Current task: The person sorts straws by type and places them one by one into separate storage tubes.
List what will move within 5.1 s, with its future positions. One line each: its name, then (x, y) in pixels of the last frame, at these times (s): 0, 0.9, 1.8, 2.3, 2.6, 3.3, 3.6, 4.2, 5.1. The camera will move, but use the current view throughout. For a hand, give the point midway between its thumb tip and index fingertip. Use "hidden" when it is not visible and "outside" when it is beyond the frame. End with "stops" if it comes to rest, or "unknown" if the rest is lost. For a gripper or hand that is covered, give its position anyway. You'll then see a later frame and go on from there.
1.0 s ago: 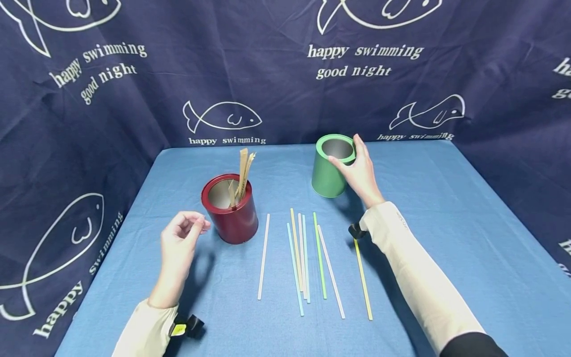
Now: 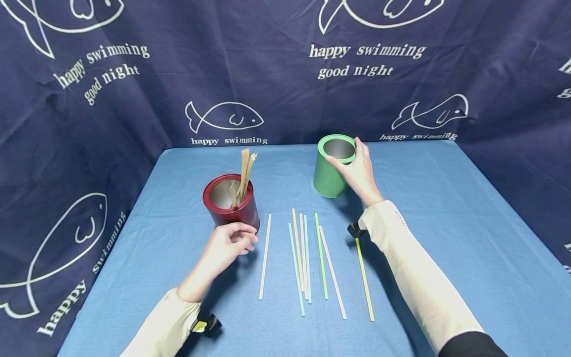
pale pink straw: (265, 257) (265, 257) (278, 257) (283, 255) (283, 252) (281, 246) (280, 245) (278, 236) (292, 208)
left hand: (258, 236) (271, 253) (286, 250) (289, 250) (289, 247) (290, 234) (290, 233) (288, 226) (302, 201)

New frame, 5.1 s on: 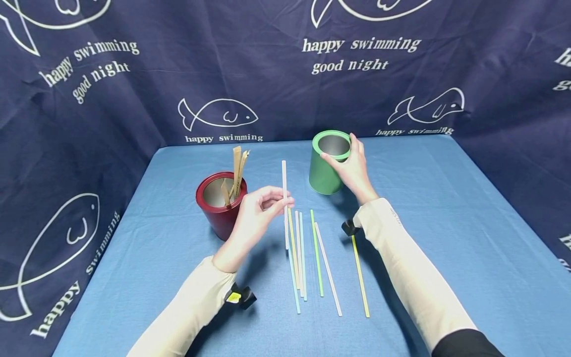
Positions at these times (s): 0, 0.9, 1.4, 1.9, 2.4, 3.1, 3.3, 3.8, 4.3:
pale pink straw: (285, 205) (297, 171) (299, 162) (300, 141) (307, 132) (316, 130) (317, 133) (319, 138) (321, 144)
left hand: (296, 199) (306, 167) (306, 154) (306, 136) (313, 126) (322, 120) (323, 122) (325, 126) (328, 131)

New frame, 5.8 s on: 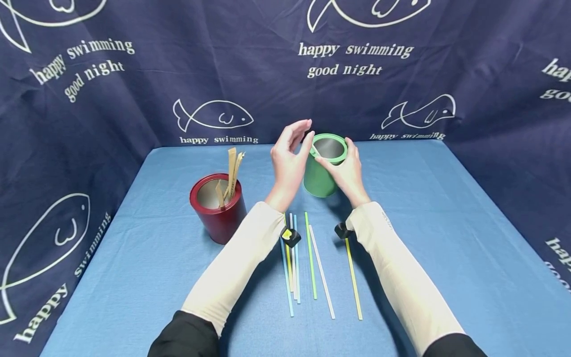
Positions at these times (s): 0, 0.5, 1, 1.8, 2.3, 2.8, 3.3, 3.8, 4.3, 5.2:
light blue straw: (285, 270) (285, 270) (285, 270) (285, 270) (285, 270) (285, 270) (286, 269) (289, 269) (288, 268) (281, 246)
left hand: (317, 126) (315, 142) (307, 164) (291, 188) (289, 223) (288, 241) (291, 244) (294, 244) (293, 244) (286, 223)

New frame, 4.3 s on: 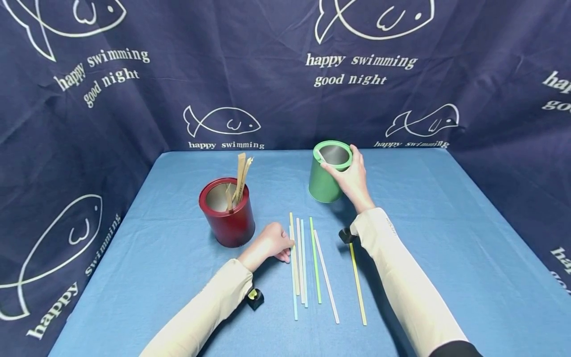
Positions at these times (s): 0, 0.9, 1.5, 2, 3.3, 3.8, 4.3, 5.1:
light blue straw: (294, 272) (287, 250) (288, 231) (289, 216) (295, 167) (299, 157) (309, 153) (315, 152)
left hand: (297, 248) (291, 227) (293, 210) (296, 198) (296, 165) (298, 154) (308, 150) (319, 145)

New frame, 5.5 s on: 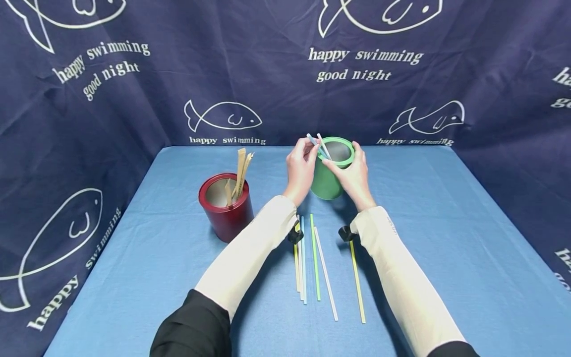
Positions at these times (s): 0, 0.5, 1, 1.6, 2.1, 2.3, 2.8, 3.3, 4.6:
left hand: (324, 143) (323, 144) (320, 137) (313, 158) (308, 180) (306, 189) (303, 205) (301, 215) (298, 225)

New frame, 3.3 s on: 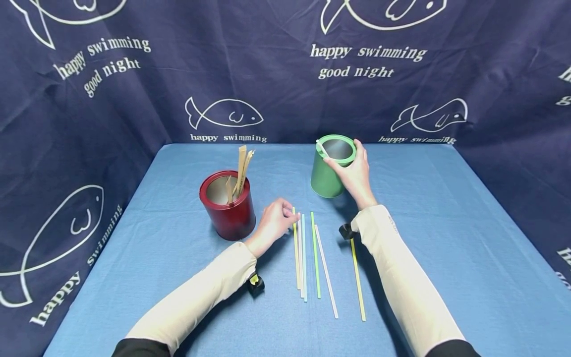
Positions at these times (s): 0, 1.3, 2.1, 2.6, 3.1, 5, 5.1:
yellow straw: (296, 248) (295, 248) (294, 247) (295, 246) (294, 242) (290, 229) (290, 226)
left hand: (302, 213) (299, 223) (297, 226) (299, 228) (299, 223) (300, 214) (301, 212)

